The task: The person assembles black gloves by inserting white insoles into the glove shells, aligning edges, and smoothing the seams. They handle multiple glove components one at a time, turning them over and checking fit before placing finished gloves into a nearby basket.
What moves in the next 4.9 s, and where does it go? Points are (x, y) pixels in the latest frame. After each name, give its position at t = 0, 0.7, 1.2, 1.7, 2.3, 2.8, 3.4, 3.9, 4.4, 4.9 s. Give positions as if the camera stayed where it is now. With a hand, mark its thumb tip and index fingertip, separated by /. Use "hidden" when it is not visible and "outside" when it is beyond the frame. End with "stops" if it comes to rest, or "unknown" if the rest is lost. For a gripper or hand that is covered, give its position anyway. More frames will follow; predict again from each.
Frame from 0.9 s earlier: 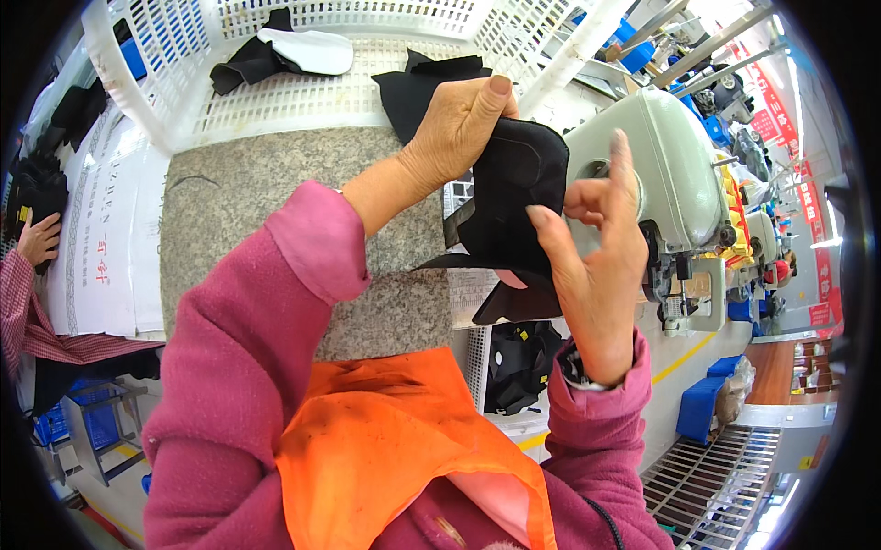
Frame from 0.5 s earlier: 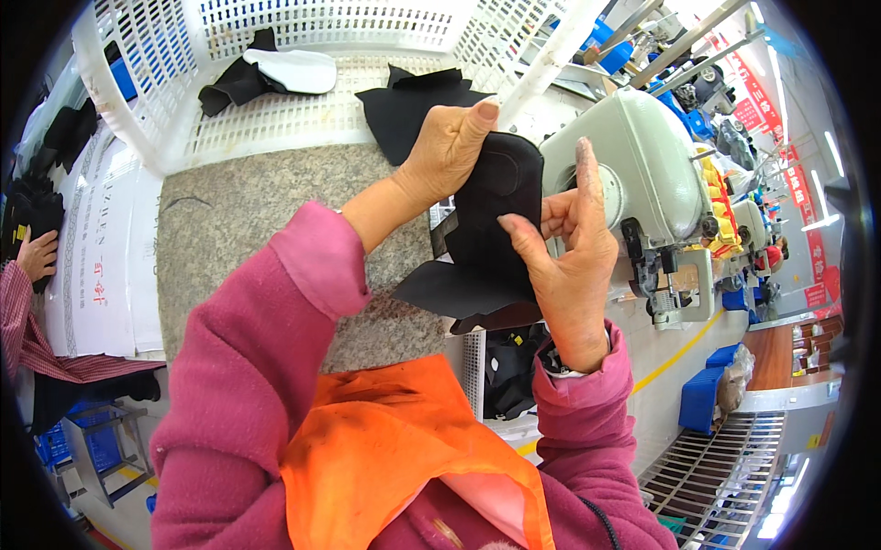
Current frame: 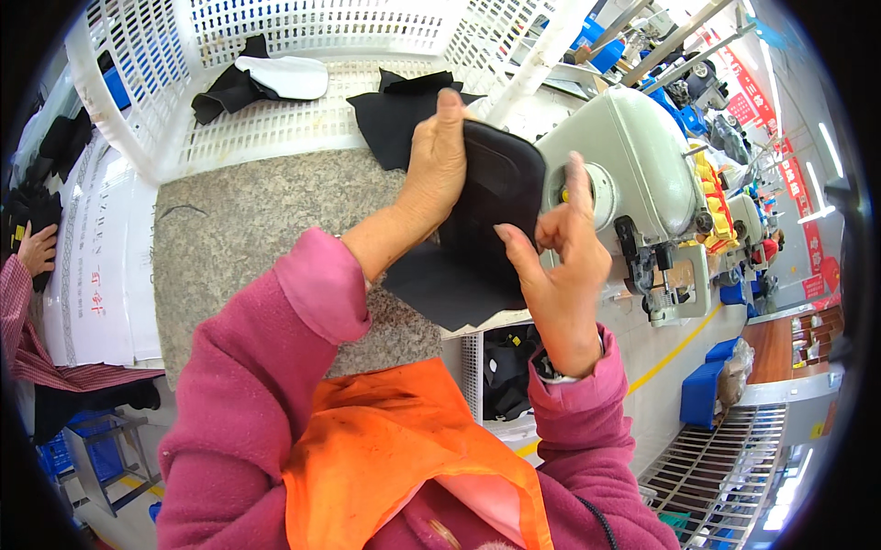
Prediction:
left hand: (451, 92)/(483, 139) (467, 139)/(491, 163) (499, 126)/(476, 154) (509, 130)/(480, 160) (512, 131)/(484, 166) (510, 129)/(492, 165) (470, 144)/(467, 170) (473, 137)/(465, 180) (448, 175)/(447, 208) (444, 206)/(431, 224)
right hand: (508, 235)/(580, 164) (526, 200)/(589, 123) (538, 255)/(604, 207) (530, 263)/(580, 236) (531, 268)/(567, 246) (532, 265)/(590, 230) (505, 271)/(614, 198) (498, 259)/(577, 197) (486, 256)/(564, 193) (491, 266)/(561, 209)

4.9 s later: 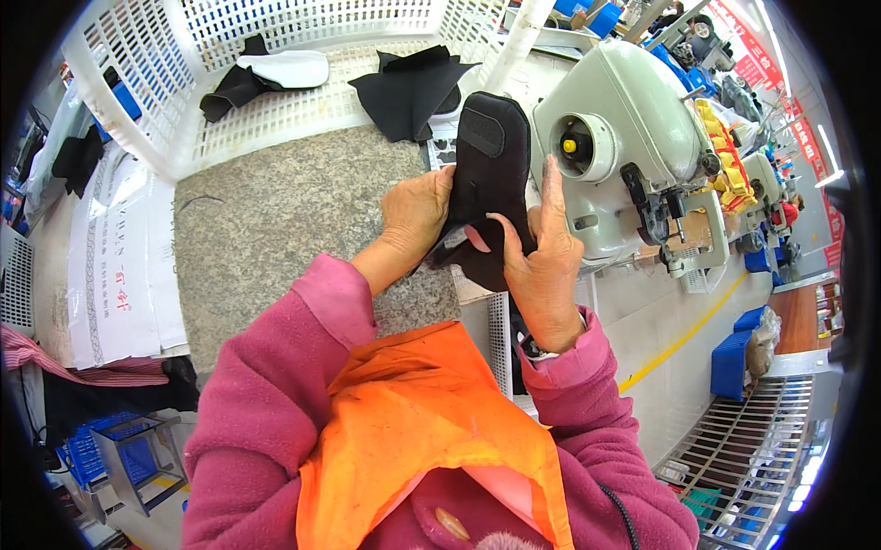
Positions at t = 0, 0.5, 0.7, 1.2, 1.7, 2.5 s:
black fabric glove shell with stitched patch: (487, 188) (495, 195) (491, 194) (492, 198) (489, 198) (616, 167)
left hand: (451, 172)/(441, 191) (521, 157)/(540, 113) (514, 171)/(519, 143) (491, 170)/(512, 143) (499, 158)/(506, 153) (473, 50)/(473, 27)
right hand: (499, 220)/(560, 157) (516, 239)/(575, 168) (512, 239)/(561, 170) (515, 244)/(555, 172) (504, 248)/(547, 177) (671, 285)/(743, 155)

